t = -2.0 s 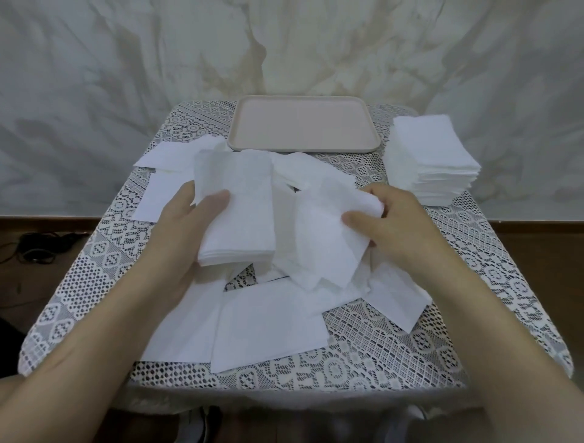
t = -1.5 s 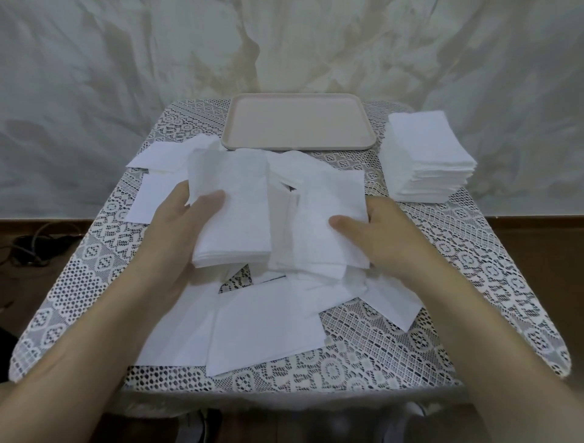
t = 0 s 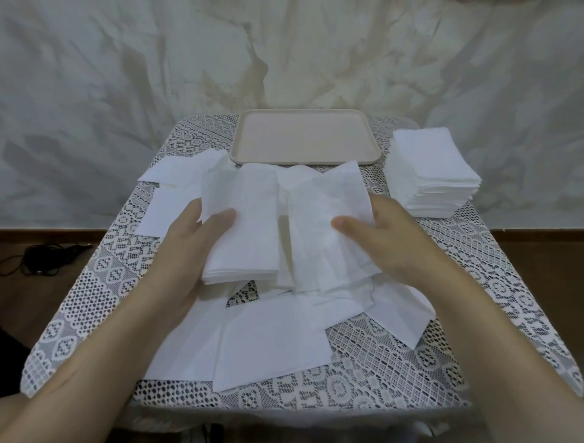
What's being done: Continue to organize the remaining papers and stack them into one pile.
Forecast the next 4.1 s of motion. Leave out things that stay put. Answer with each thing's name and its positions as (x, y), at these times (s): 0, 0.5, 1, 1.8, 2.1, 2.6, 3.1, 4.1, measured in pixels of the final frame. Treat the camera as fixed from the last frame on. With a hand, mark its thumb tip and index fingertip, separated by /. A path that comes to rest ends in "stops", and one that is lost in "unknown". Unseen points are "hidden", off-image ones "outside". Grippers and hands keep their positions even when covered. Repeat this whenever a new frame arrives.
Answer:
thick stack of white paper napkins: (241, 225) (241, 225) (254, 225) (268, 232) (270, 232) (274, 231) (280, 230) (263, 209)
thin bunch of white paper napkins: (332, 228) (333, 243) (339, 208) (296, 218) (308, 218) (295, 218) hidden hidden
left hand: (230, 210)/(236, 202) (231, 211)/(236, 202) (243, 207)/(246, 203) (265, 218)/(265, 202) (258, 213)/(264, 204) (260, 217)/(262, 205) (254, 210)/(261, 202) (241, 200)/(247, 189)
right hand: (335, 219)/(329, 220) (333, 229)/(339, 222) (345, 199)/(342, 191) (315, 203)/(318, 206) (331, 207)/(333, 220) (315, 204)/(325, 230) (303, 216)/(320, 229) (278, 243)/(278, 239)

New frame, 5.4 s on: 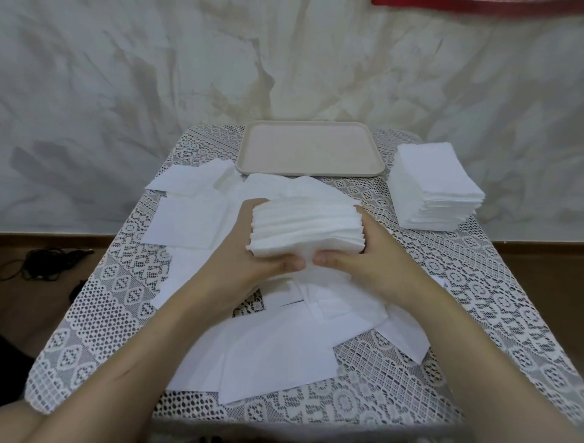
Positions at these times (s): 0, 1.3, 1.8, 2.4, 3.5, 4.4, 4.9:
thick stack of white paper napkins: (307, 233) (291, 221) (284, 259) (294, 256) (252, 239) (261, 242) (262, 241)
few loose white paper napkins: hidden hidden hidden hidden (335, 269) (339, 262) (354, 261)
left hand: (307, 270)/(297, 210) (265, 213)/(268, 191) (280, 231)/(294, 233) (286, 235)/(290, 213) (248, 218)/(257, 223) (258, 218)/(266, 217) (258, 222)/(265, 216)
right hand: (310, 260)/(324, 212) (305, 241)/(311, 225) (290, 227)/(291, 225) (319, 217)/(315, 230) (341, 255)/(338, 248) (339, 251)/(352, 250) (366, 255)/(372, 248)

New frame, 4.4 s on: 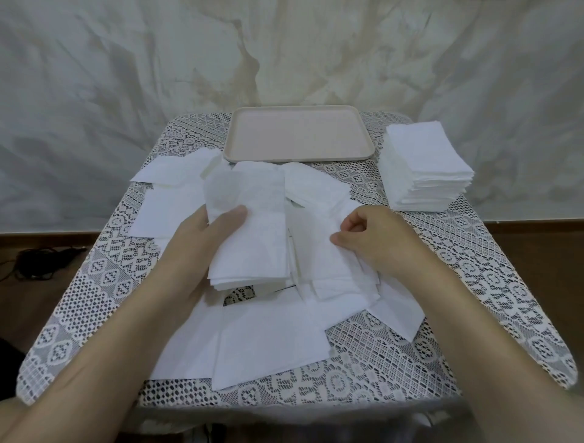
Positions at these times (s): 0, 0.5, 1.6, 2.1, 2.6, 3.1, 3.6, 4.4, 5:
thick stack of white paper napkins: (248, 228) (250, 228) (241, 224) (242, 223) (242, 223) (241, 223) (241, 223) (255, 239) (252, 237)
few loose white paper napkins: (330, 247) (344, 245) (336, 247) (347, 251) (341, 256) (344, 255) (351, 255) (291, 236) (291, 231)
left hand: (244, 205)/(252, 204) (244, 208)/(252, 203) (234, 204)/(242, 199) (235, 204)/(244, 199) (236, 205)/(245, 201) (234, 206)/(245, 200) (235, 202)/(238, 193) (252, 198)/(259, 194) (249, 199)/(257, 195)
right hand: (330, 236)/(342, 234) (357, 238)/(363, 231) (339, 218)/(350, 220) (354, 215)/(364, 230) (336, 238)/(356, 246) (342, 234)/(364, 241) (343, 231)/(347, 231) (294, 207)/(314, 222) (300, 201)/(319, 218)

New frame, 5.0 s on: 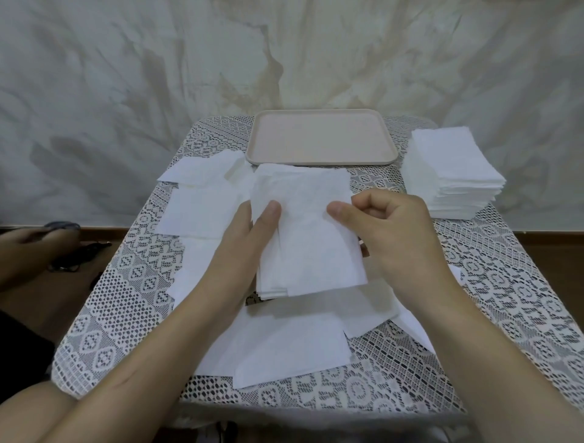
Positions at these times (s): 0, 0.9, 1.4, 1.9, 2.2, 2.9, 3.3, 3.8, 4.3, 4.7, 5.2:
thick stack of white paper napkins: (276, 239) (289, 236) (301, 234) (281, 216) (301, 217) (314, 229) (313, 229) (307, 261) (291, 228) (297, 246) (263, 228)
left hand: (275, 202)/(280, 198) (281, 213)/(284, 193) (284, 212)/(286, 190) (270, 210)/(275, 191) (272, 208)/(269, 187) (313, 262)/(290, 207) (309, 258)/(286, 209) (297, 242)/(292, 214) (284, 212)/(285, 201) (292, 229)/(302, 214) (259, 210)/(263, 196)
right hand: (325, 205)/(343, 223) (327, 207)/(345, 222) (323, 208)/(344, 226) (296, 241)/(303, 219) (326, 220)/(347, 182) (318, 241)/(336, 194) (341, 240)/(335, 199) (330, 251)/(330, 185) (301, 232)/(327, 184) (313, 221)/(334, 181) (364, 234)/(370, 235)

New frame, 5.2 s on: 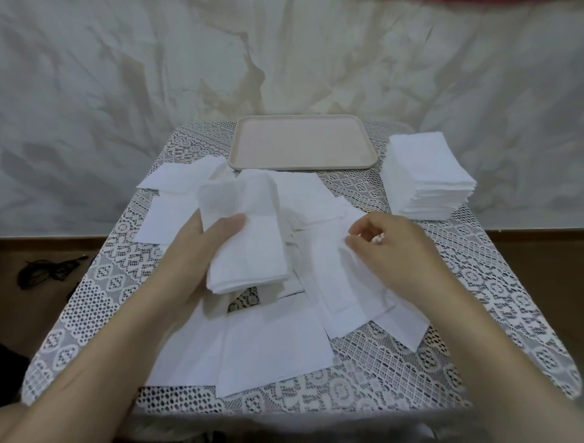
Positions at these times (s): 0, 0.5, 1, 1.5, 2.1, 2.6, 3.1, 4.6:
small bunch of white paper napkins: (339, 265) (341, 262) (342, 256) (353, 248) (354, 252) (344, 272) (348, 252) (341, 250)
left hand: (240, 216)/(245, 202) (246, 221)/(252, 206) (247, 221)/(254, 209) (249, 222)/(255, 208) (246, 219)/(253, 207) stops
right hand: (345, 237)/(351, 238) (338, 248)/(355, 244) (348, 235)/(359, 236) (361, 227)/(369, 236) (363, 234)/(376, 240) (341, 262)/(372, 265) (354, 238)/(361, 238) (346, 242)/(356, 248)

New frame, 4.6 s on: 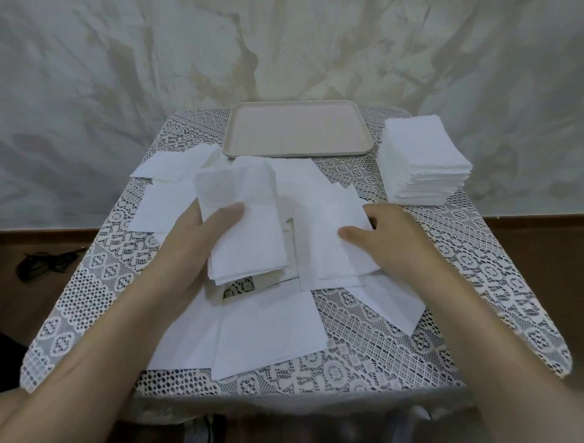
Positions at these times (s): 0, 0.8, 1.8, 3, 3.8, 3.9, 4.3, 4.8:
thick stack of white paper napkins: (243, 223) (242, 223) (252, 227) (269, 232) (256, 211) (251, 201) (277, 196) (294, 221)
small bunch of white paper napkins: (336, 236) (337, 224) (299, 200) (277, 224) hidden hidden hidden hidden
left hand: (238, 204)/(246, 190) (237, 204)/(244, 190) (232, 183)/(237, 175) (246, 191)/(256, 185) (244, 191)/(243, 182) (237, 185)/(235, 173) (254, 206)/(238, 174) (290, 248)/(266, 187)
right hand: (341, 228)/(351, 234) (341, 206)/(338, 199) (308, 200)/(303, 189) (301, 208)/(306, 222) (278, 216)/(294, 199) (267, 221)/(280, 212) (316, 212)/(318, 172) (297, 256)/(318, 192)

